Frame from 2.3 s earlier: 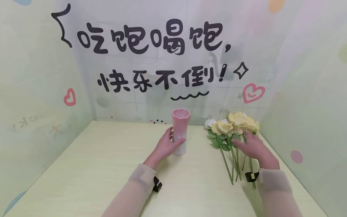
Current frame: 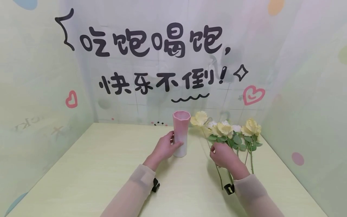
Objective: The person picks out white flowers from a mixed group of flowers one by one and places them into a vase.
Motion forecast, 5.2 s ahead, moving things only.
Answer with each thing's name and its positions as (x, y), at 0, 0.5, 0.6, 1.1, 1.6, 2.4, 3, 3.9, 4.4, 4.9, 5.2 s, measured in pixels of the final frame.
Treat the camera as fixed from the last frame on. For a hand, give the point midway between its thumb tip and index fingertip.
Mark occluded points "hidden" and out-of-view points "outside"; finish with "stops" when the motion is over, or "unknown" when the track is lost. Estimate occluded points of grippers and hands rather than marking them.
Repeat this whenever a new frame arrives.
yellow flower with bare curved stem: (210, 146) (194, 160) stops
yellow flower with bare stem: (231, 146) (231, 146) (231, 146) (231, 146) (231, 146) (231, 150) (231, 148) (227, 144) (222, 146) (215, 148) (211, 148)
right hand: (206, 152) (206, 154) (208, 153) (224, 152) (228, 156) (229, 157) (227, 154) (222, 148) (216, 149) (209, 151) (206, 150)

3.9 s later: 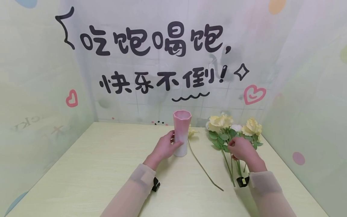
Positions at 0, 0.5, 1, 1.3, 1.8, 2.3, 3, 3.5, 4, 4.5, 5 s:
yellow flower with bare stem: (228, 143) (223, 144) (216, 147) (212, 147) (210, 153) stops
right hand: (223, 147) (217, 148) (210, 150) (207, 149) (205, 154) (212, 151) (219, 156) (221, 156) (219, 154) (217, 150) (216, 147)

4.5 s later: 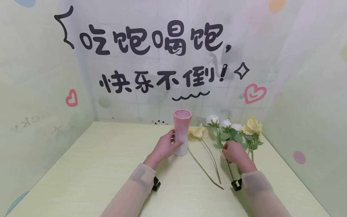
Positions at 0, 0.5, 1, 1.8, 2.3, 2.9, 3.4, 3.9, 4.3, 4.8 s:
white rose with leafy stem: (220, 142) (220, 139) (218, 134) (217, 129) (217, 126) (218, 121) (219, 115) (217, 108) (224, 90) (216, 81)
right hand: (218, 150) (216, 146) (214, 141) (215, 138) (215, 135) (214, 133) (214, 130) (211, 124) (209, 103) (197, 97)

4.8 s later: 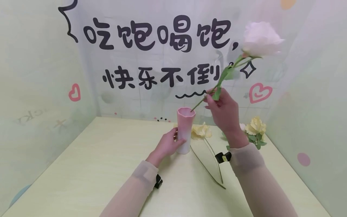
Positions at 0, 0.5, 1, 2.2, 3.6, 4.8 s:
white rose with leafy stem: (223, 79) (199, 87) (192, 93) (179, 108) stops
right hand: (203, 95) (189, 107) (185, 112) (191, 116) (217, 131) (232, 150)

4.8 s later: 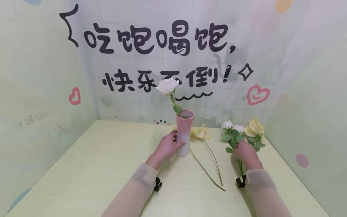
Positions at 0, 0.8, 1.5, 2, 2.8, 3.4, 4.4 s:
white rose with leafy stem: (236, 142) (231, 141) (226, 137) (224, 132) (225, 127) (226, 120) (227, 116)
right hand: (231, 152) (227, 152) (225, 147) (224, 145) (221, 137) (221, 133) (221, 131)

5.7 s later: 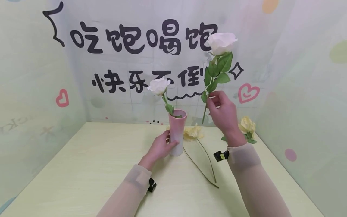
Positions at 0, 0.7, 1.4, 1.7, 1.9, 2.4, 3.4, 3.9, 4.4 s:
white rose with leafy stem: (213, 80) (199, 80) (190, 83) (183, 92) (182, 96) (180, 110) (178, 112) stops
right hand: (203, 98) (189, 97) (183, 98) (179, 105) (178, 109) (180, 111) (186, 120) (193, 131) (197, 136)

